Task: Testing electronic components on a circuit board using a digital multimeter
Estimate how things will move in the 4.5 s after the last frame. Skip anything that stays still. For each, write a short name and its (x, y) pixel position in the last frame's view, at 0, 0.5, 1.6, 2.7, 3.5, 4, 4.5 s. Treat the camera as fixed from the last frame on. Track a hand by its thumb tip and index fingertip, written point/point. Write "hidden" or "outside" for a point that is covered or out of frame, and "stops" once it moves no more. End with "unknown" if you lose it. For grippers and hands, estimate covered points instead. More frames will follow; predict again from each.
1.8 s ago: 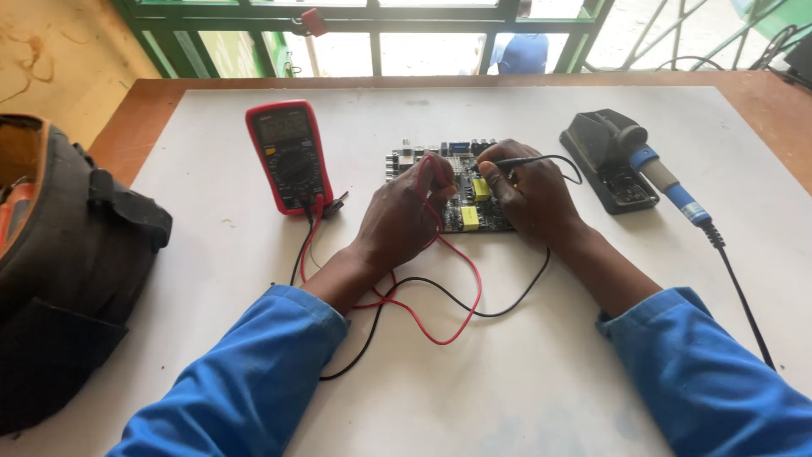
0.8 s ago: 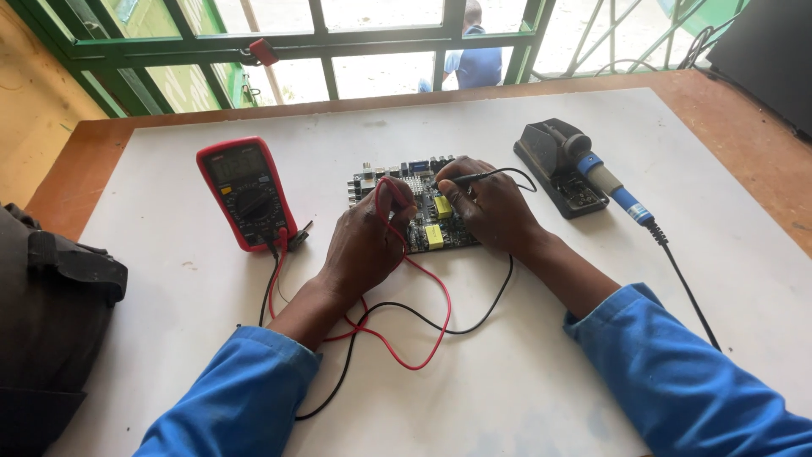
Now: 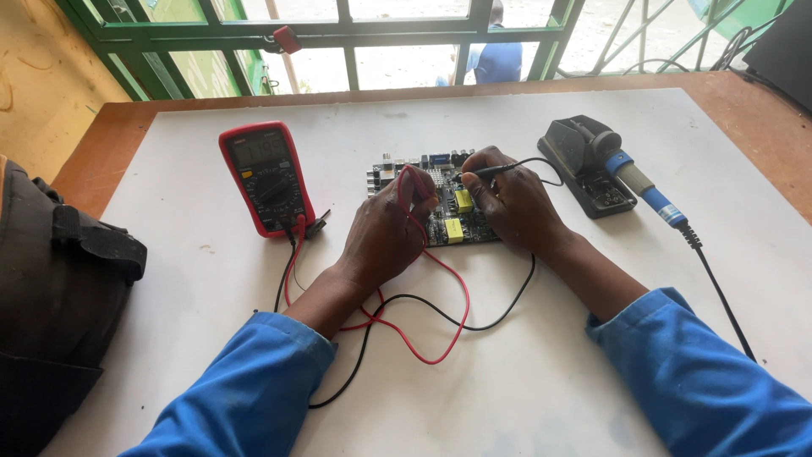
right hand: (465, 171)/(464, 170) (466, 171)/(464, 170) (465, 175)/(462, 171) (478, 163)/(470, 165) stops

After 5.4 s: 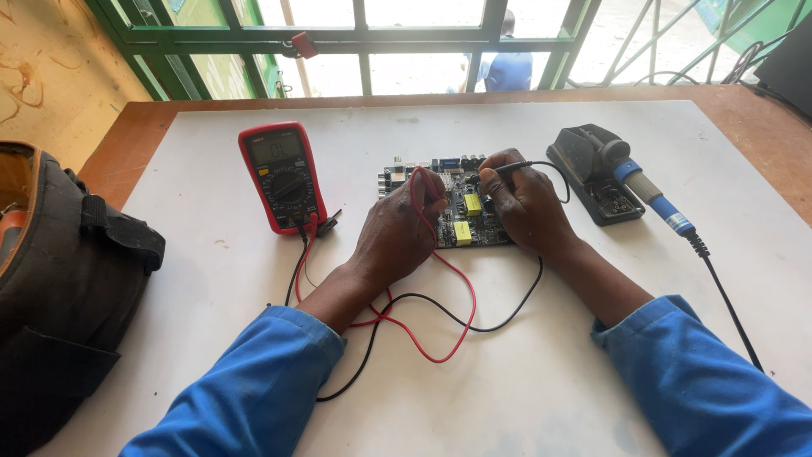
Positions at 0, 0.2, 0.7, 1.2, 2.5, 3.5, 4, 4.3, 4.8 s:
red multimeter probe: (429, 183) (428, 184) (430, 183) (432, 182) (442, 151) stops
left hand: (441, 198)/(441, 189) (442, 198)/(440, 190) (442, 197)/(440, 190) (443, 198)/(440, 191) (455, 164)/(452, 156) stops
right hand: (485, 167)/(482, 171) (487, 168)/(483, 171) (501, 155)/(495, 163) (498, 158)/(497, 168) (490, 157)/(487, 169) (484, 164)/(485, 172) stops

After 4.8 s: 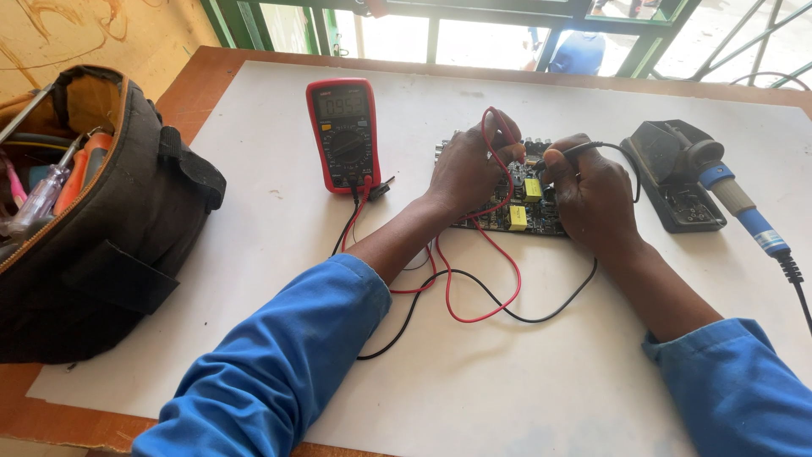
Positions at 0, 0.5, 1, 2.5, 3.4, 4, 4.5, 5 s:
red multimeter probe: (506, 128) (505, 128) (505, 128) (458, 128) (447, 125) stops
black multimeter probe: (570, 152) (567, 152) (567, 153) (526, 143) (517, 142) (512, 144) stops
circuit board with yellow components: (510, 187) (510, 187) (510, 187) (470, 185) (460, 180) stops
left hand: (523, 145)/(518, 136) (522, 145)/(518, 134) (522, 147)/(518, 135) (478, 144)/(470, 136) (466, 135)/(459, 128) stops
right hand: (552, 145)/(551, 155) (549, 148)/(548, 156) (550, 147)/(549, 156) (508, 138)/(503, 150) (499, 139)/(497, 149) (492, 143)/(493, 149) (491, 143)/(493, 149) (486, 146)/(491, 150)

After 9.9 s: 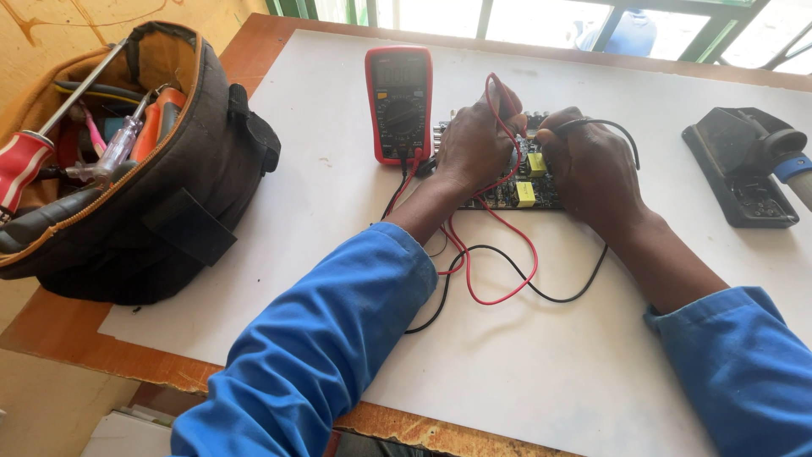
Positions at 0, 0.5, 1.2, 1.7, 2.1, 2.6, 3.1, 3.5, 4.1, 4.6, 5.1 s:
black multimeter probe: (565, 127) (566, 127) (588, 121) (579, 126) (574, 129) (570, 130) (569, 129) (569, 128) (580, 123) (578, 124) (573, 127)
circuit board with yellow components: (514, 160) (514, 160) (526, 175) stops
right hand: (544, 132)/(551, 135) (543, 127)/(548, 131) (563, 131)/(573, 129) (552, 135)/(554, 140) (548, 139)/(552, 138) (546, 142)/(551, 139) (546, 141)/(550, 141) (546, 141)/(550, 138) (556, 136)/(558, 137) (554, 137)/(558, 138) (547, 138)/(552, 138)

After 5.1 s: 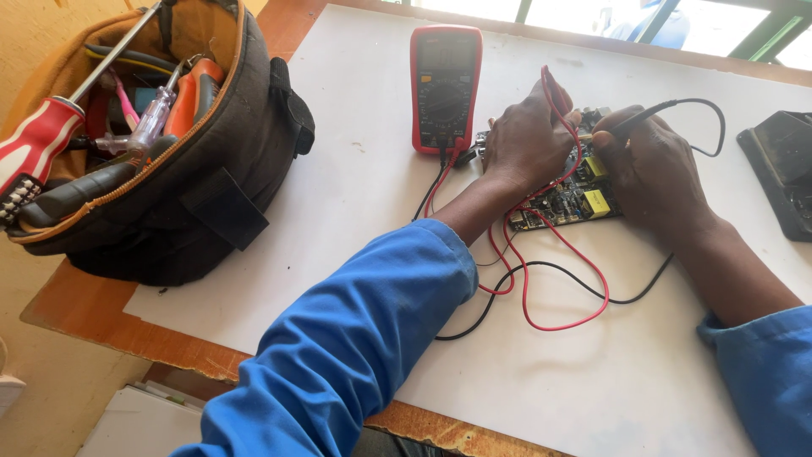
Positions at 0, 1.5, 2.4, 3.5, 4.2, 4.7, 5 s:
red multimeter probe: (558, 93) (560, 92) (570, 77) (614, 115) (618, 124) (625, 128) (624, 129)
black multimeter probe: (631, 122) (629, 120) (686, 99) (661, 117) (653, 117) stops
left hand: (577, 115)/(564, 112) (576, 116)/(566, 112) (589, 87)/(579, 87) (631, 139)/(619, 123) (633, 146)/(628, 127) (625, 152)/(635, 132) (624, 151)/(633, 131)
right hand: (601, 132)/(604, 133) (600, 134)/(605, 132) (654, 102)/(645, 119) (640, 110)/(634, 126) (630, 117)/(629, 130) stops

